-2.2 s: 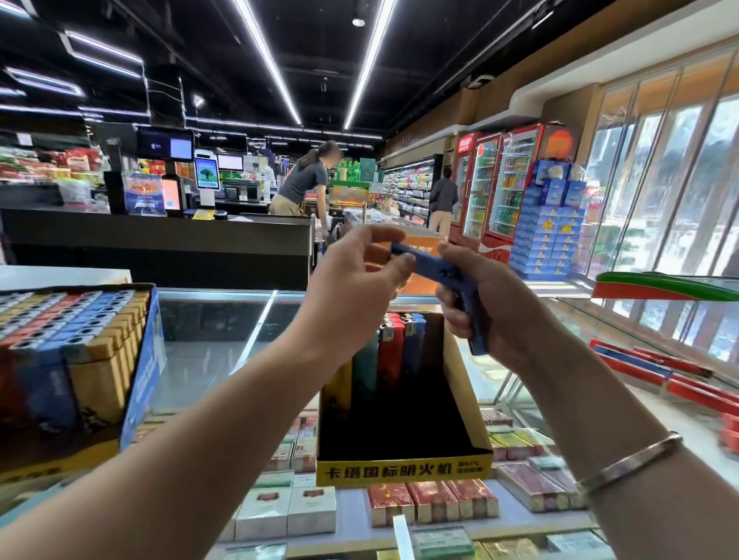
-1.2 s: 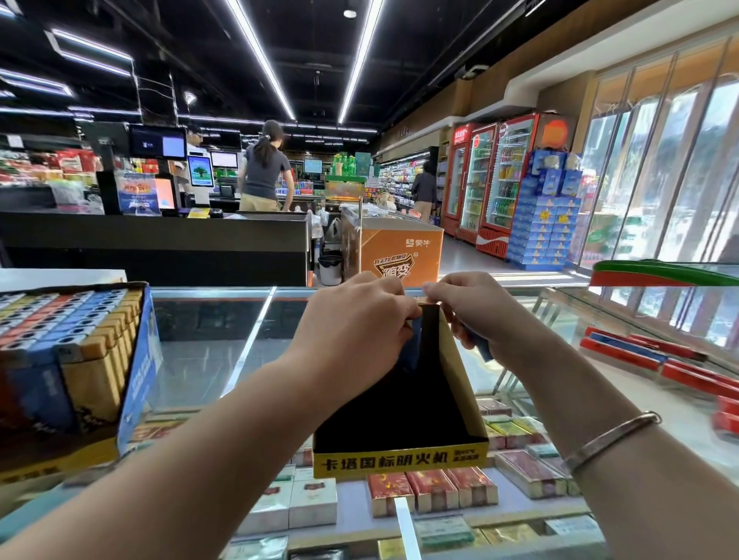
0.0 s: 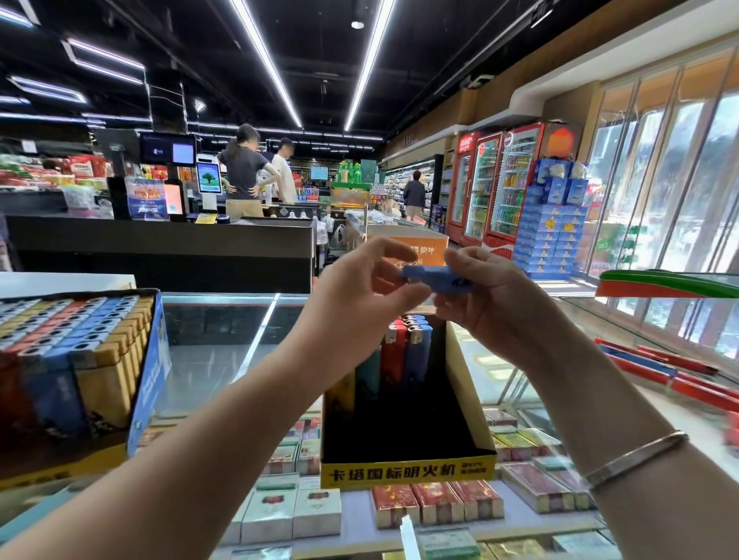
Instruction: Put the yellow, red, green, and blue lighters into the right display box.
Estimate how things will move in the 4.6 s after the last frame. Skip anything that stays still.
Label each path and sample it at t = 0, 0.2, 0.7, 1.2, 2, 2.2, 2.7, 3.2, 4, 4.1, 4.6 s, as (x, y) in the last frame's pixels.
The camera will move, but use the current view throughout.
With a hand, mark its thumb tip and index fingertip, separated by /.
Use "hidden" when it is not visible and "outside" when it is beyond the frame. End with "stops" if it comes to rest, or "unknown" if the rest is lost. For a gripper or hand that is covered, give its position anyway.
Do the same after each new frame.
yellow and black display box: (406, 406) (406, 406) (406, 406) (406, 406) (407, 402) (423, 400) (452, 391) (484, 398) (504, 410) stops
blue lighter: (439, 278) (424, 279) (420, 362) (422, 365) (420, 358) (436, 357) (462, 351) (492, 357) (512, 364) stops
left hand: (429, 289)/(424, 262) (407, 260)/(411, 249) (431, 336)/(440, 321) (437, 339)/(445, 313) (411, 355)/(443, 325) (415, 354)/(434, 281) (422, 362)/(393, 283) (447, 394)/(422, 313) (461, 406)/(432, 314) stops
right hand: (445, 252)/(452, 263) (435, 266)/(447, 270) (419, 316)/(415, 314) (416, 314)/(413, 313) (426, 318)/(416, 326) (443, 318)/(431, 325) (466, 309)/(458, 312) (646, 361)/(645, 362) outside outside (736, 418)/(712, 391)

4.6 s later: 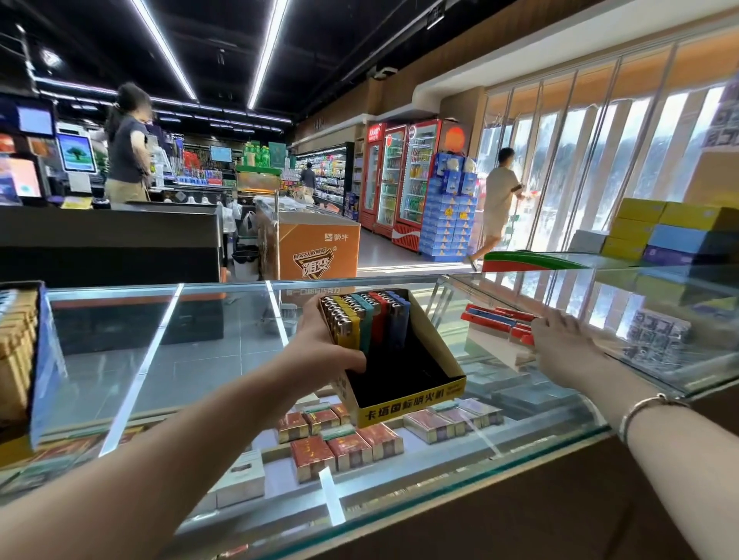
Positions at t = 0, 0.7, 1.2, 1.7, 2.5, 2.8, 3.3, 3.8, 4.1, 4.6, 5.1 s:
yellow and black display box: (394, 360) (377, 362) (338, 368) (328, 371) stops
blue lighter: (397, 326) (386, 328) (353, 335) (340, 332) stops
red lighter: hidden hidden (366, 222) (363, 249) (350, 278) (306, 285) (319, 327) (319, 339) stops
red lighter: hidden (478, 339) (380, 271) (351, 283) (351, 295) (369, 289) (371, 292) (372, 291) (370, 290) (364, 281) (343, 268)
red lighter: hidden hidden (388, 227) (384, 243) (387, 241) (388, 240) (389, 242) (390, 241) (391, 240) (369, 255) (370, 243)
left hand: (360, 365)/(335, 292) (337, 370)/(341, 292) (287, 384)/(311, 298) (350, 306)/(350, 248) (353, 278)/(351, 262) (324, 254)/(325, 250) (354, 323)/(324, 299) (343, 322)/(326, 295) (347, 315)/(328, 300) (356, 312)/(376, 297) (342, 250)/(338, 227)
right hand: (546, 350)/(535, 334) (491, 361)/(454, 330) (360, 248)/(364, 240) (341, 237)/(347, 242) (348, 219)/(333, 250) (360, 224)/(362, 250) (365, 228)/(364, 250) (366, 228)/(365, 250) (377, 222)/(369, 247) (371, 231)/(356, 249) (347, 233)/(348, 243)

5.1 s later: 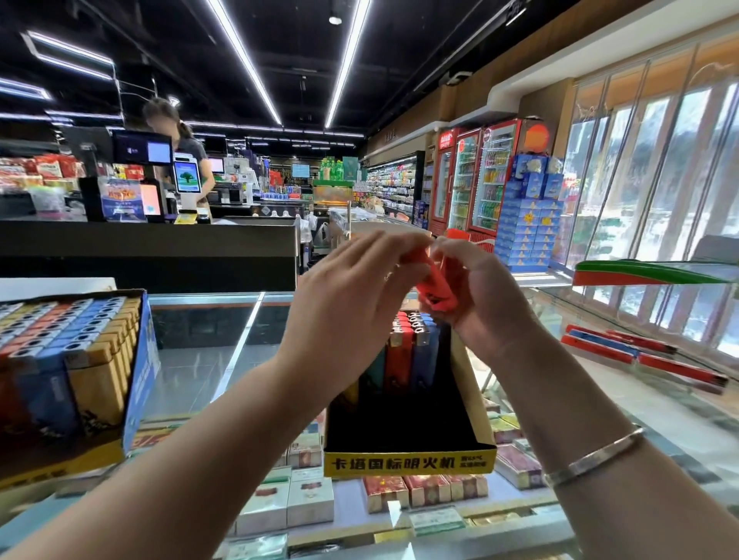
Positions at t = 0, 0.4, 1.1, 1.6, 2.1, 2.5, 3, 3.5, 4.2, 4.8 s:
red lighter: (433, 283) (408, 339) (394, 365) (400, 370) (400, 367) (399, 367) (399, 367) hidden hidden hidden
red lighter: (457, 252) (453, 283) (447, 287) (447, 288) (456, 270) (431, 298) (412, 278) (407, 346) (398, 374) (401, 374)
left hand: (429, 260)/(423, 234) (422, 307)/(429, 294) (419, 328)/(425, 324) (423, 336)/(417, 331) (436, 329)/(438, 310) (427, 308)/(436, 289) (414, 271)/(413, 228) (430, 334)/(436, 305) (417, 355)/(423, 320) (416, 360)/(419, 331)
right hand: (430, 240)/(431, 252) (430, 257)/(426, 265) (423, 262)/(422, 273) (423, 261)/(420, 272) (432, 248)/(444, 244) (417, 251)/(420, 259) (428, 258)/(426, 270) (411, 285)/(407, 295) (402, 295)/(400, 303) (402, 295)/(401, 305)

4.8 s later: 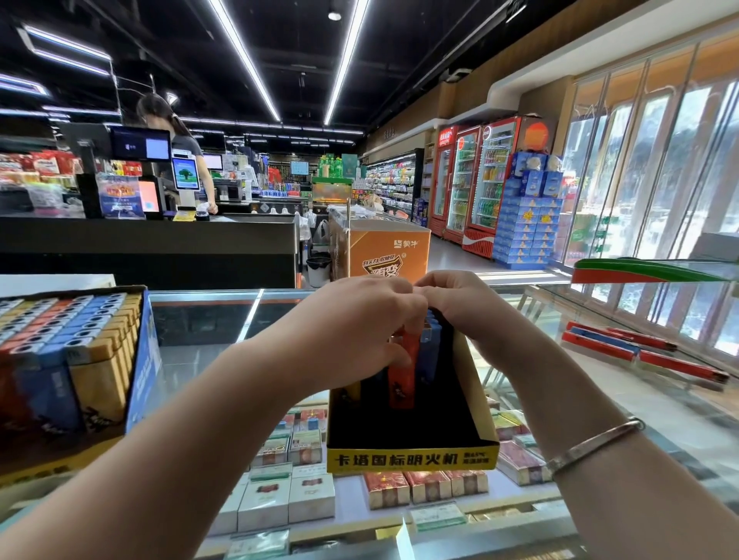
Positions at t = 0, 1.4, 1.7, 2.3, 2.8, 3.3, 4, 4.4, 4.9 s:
yellow and black display box: (411, 397) (453, 386) (454, 387) (455, 386) stops
blue lighter: (430, 353) (477, 353) (480, 352) (480, 351) (475, 349) (482, 351) stops
red lighter: (403, 371) (452, 366) (453, 367) (454, 367) (451, 369) (451, 364) hidden hidden hidden
red lighter: (597, 346) hidden hidden (543, 327) (493, 262) (458, 284) (457, 351) (463, 376) (454, 376)
blue lighter: (604, 338) hidden hidden hidden hidden hidden (509, 310) (500, 307) (512, 303)
red lighter: (596, 330) hidden hidden hidden (512, 256) (479, 281) (503, 285) (508, 276) (523, 272)
left hand: (418, 357)/(421, 328) (447, 371)/(406, 281) (448, 374)/(418, 300) (451, 379)/(403, 282) (442, 335)/(407, 282) (449, 313)/(452, 284) (464, 331)/(468, 305) (477, 351)/(464, 335) (468, 347)/(461, 333)
right hand: (403, 292)/(402, 303) (592, 338)/(592, 333) (573, 338)/(584, 323) (549, 349)/(549, 345) (469, 240)/(473, 236) (431, 259)/(425, 259) (474, 248)/(473, 258) (492, 236)/(487, 255) (511, 240)/(508, 254)

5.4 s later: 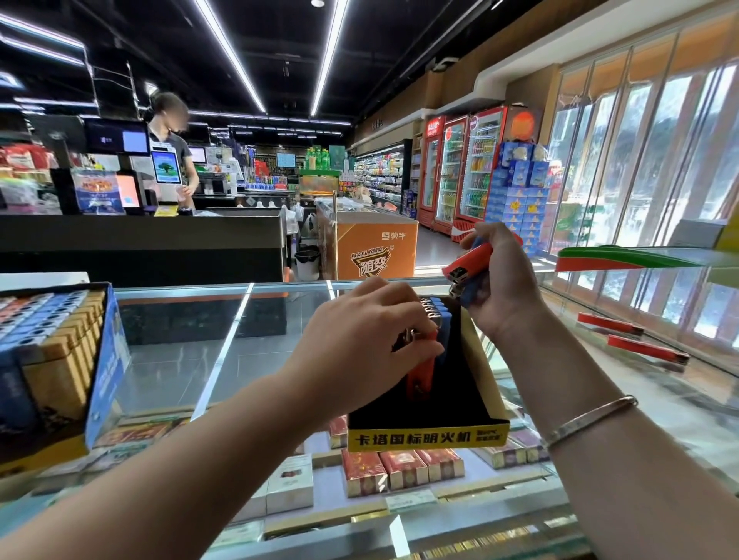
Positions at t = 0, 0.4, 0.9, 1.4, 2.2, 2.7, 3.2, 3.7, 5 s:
blue lighter: (471, 281) (443, 265) (417, 271) (421, 284) (446, 345) (443, 350) (447, 341) stops
red lighter: (470, 263) (461, 272) (458, 288) (469, 286) (464, 287) (469, 285) (458, 251) (436, 260) (423, 372)
left hand: (447, 344)/(436, 332) (426, 309)/(430, 279) (427, 282)/(426, 269) (406, 259)/(411, 221) (447, 310)/(466, 306) (448, 308)/(455, 313) (453, 294)/(431, 261) (439, 282)/(444, 246) (448, 348)/(442, 336)
right hand: (467, 232)/(464, 244) (432, 239)/(424, 240) (413, 249)/(394, 253) (444, 258)/(438, 261) (438, 270)/(433, 268) (443, 259)/(439, 265) (464, 211)/(452, 236) (437, 216)/(421, 264) (428, 250)/(423, 292)

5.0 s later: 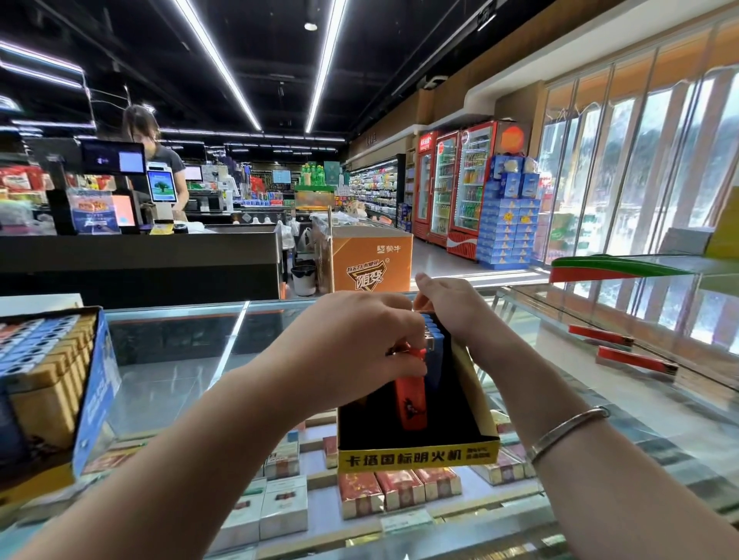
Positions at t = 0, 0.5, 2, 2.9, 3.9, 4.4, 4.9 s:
yellow and black display box: (416, 396) (416, 396) (429, 387) (423, 391) (398, 391) stops
blue lighter: (435, 359) (435, 359) (450, 352) (442, 354) (414, 353) (414, 353) hidden
red lighter: (411, 390) (411, 390) (429, 383) (421, 388) (391, 389) (391, 389) hidden
red lighter: (600, 335) (600, 335) (569, 335) (539, 296) (364, 280) (357, 337) (402, 392)
red lighter: (636, 360) (636, 360) hidden hidden (374, 272) (441, 278) (435, 288)
left hand: (435, 366)/(430, 354) (437, 377)/(434, 354) (386, 391)/(377, 302) (379, 399)/(389, 298) (388, 315)/(393, 289) (375, 307)/(394, 274) (425, 357)/(424, 341)
right hand: (417, 267)/(413, 308) (411, 268)/(411, 310) (582, 354)/(583, 347) (547, 313)/(538, 285) (386, 266)/(392, 273) (434, 241)/(426, 256) (422, 255)/(412, 278)

